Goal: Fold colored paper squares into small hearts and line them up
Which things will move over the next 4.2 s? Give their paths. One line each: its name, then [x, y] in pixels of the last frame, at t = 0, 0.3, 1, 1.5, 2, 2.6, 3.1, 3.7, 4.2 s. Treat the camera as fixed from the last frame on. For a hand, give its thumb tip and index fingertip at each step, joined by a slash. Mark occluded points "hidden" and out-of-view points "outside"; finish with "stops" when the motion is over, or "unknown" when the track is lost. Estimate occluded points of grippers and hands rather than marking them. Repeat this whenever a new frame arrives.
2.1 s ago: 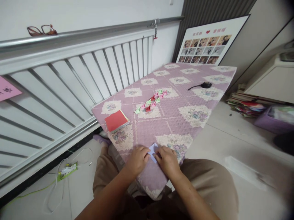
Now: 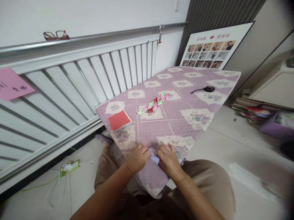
left hand: [149, 154]/[148, 155] [149, 162]/[147, 163] [146, 163]/[145, 165] [146, 162]/[143, 164] [146, 161]/[143, 163] [151, 165]/[154, 162] [150, 166]/[154, 163] [148, 166]/[154, 162] [142, 167]/[148, 164]
right hand: [160, 154]/[156, 155] [159, 163]/[155, 164] [156, 160]/[159, 162] [155, 158]/[159, 162] [155, 157]/[160, 162] [155, 157]/[158, 160] [157, 165]/[153, 159] [165, 168]/[161, 161] [153, 168]/[150, 161]

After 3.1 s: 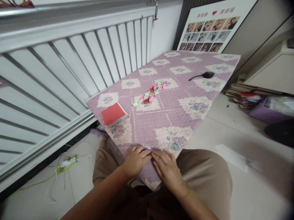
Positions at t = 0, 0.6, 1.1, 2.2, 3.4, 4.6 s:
lavender folded paper: [150, 150] [152, 153] [147, 152] [148, 153] [141, 157] [139, 170]
left hand: [148, 160]/[153, 157] [146, 160]/[153, 156] [140, 162]/[146, 158] [145, 157]/[147, 156] [136, 161]/[141, 155] [133, 172]/[136, 173]
right hand: [156, 160]/[151, 154] [164, 162]/[160, 155] [152, 163]/[148, 155] [152, 158]/[149, 155] [148, 156]/[146, 158] [148, 176]/[137, 175]

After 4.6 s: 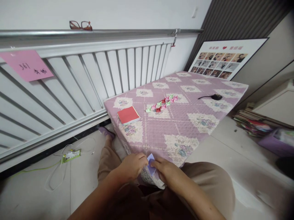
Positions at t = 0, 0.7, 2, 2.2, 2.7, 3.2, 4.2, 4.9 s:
lavender folded paper: [151, 164] [153, 164] [148, 163] [149, 163] [149, 164] [151, 163] [150, 161] [148, 158]
right hand: [159, 170]/[149, 167] [153, 167]/[154, 170] [155, 167]/[154, 168] [153, 165]/[153, 167] [153, 167]/[151, 166] [154, 165]/[153, 166] [155, 163]/[151, 158] [150, 158]/[154, 161]

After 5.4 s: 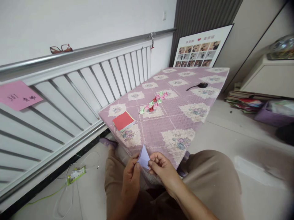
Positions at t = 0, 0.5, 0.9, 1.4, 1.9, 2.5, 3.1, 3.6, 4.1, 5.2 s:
lavender folded paper: [144, 158] [145, 156] [149, 158] [149, 167] [152, 170] [150, 160] [150, 153] [151, 157] [158, 153] [161, 146]
left hand: [139, 164]/[143, 163] [142, 163]/[146, 161] [145, 165]/[150, 164] [140, 161]/[148, 160] [149, 172]/[147, 174] [147, 162]/[147, 162] [148, 158]/[147, 151] [152, 161]/[154, 158] [157, 158]/[159, 156] [162, 149]/[162, 151]
right hand: [146, 159]/[150, 161] [151, 162]/[146, 155] [151, 165]/[148, 165] [153, 171]/[156, 174] [154, 170]/[154, 171] [151, 156]/[156, 162] [151, 153]/[153, 148] [151, 151]/[151, 151] [157, 146]/[159, 151] [164, 143]/[163, 141]

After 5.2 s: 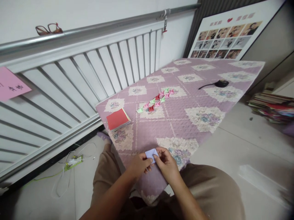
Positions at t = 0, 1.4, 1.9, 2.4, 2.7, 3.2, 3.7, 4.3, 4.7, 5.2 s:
lavender folded paper: [152, 155] [151, 158] [151, 157] [149, 159] [146, 162] stops
left hand: [152, 160]/[153, 161] [152, 166]/[153, 164] [150, 157]/[149, 160] [144, 158]/[147, 158] [141, 161]/[144, 163] [142, 167]/[144, 166] [142, 164]/[141, 166] [143, 162]/[140, 163] [143, 161]/[144, 159] [145, 162]/[147, 160]
right hand: [155, 154]/[155, 150] [152, 161]/[152, 161] [152, 160]/[154, 153] [153, 160]/[152, 162] [152, 164]/[148, 164] [150, 166]/[149, 166] [148, 162]/[153, 165] [149, 160]/[153, 165] stops

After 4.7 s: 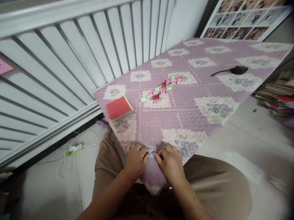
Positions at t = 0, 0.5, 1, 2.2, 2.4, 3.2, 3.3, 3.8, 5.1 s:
lavender folded paper: [151, 153] [151, 154] [152, 152] [152, 153] [151, 152] [153, 153] [154, 153] [155, 154] [157, 161]
left hand: [148, 153]/[149, 151] [150, 155]/[152, 152] [149, 154]/[152, 152] [148, 154]/[149, 150] [148, 155]/[149, 152] [149, 155]/[150, 153] [149, 155]/[150, 153] [151, 157]/[154, 153] [157, 159]/[154, 156]
right hand: [154, 152]/[159, 157] [155, 152]/[159, 157] [154, 162]/[152, 155] [155, 155]/[156, 150] [155, 155]/[155, 150] [155, 157]/[155, 153] [156, 156]/[156, 153] [156, 155]/[154, 151] [161, 161]/[157, 157]

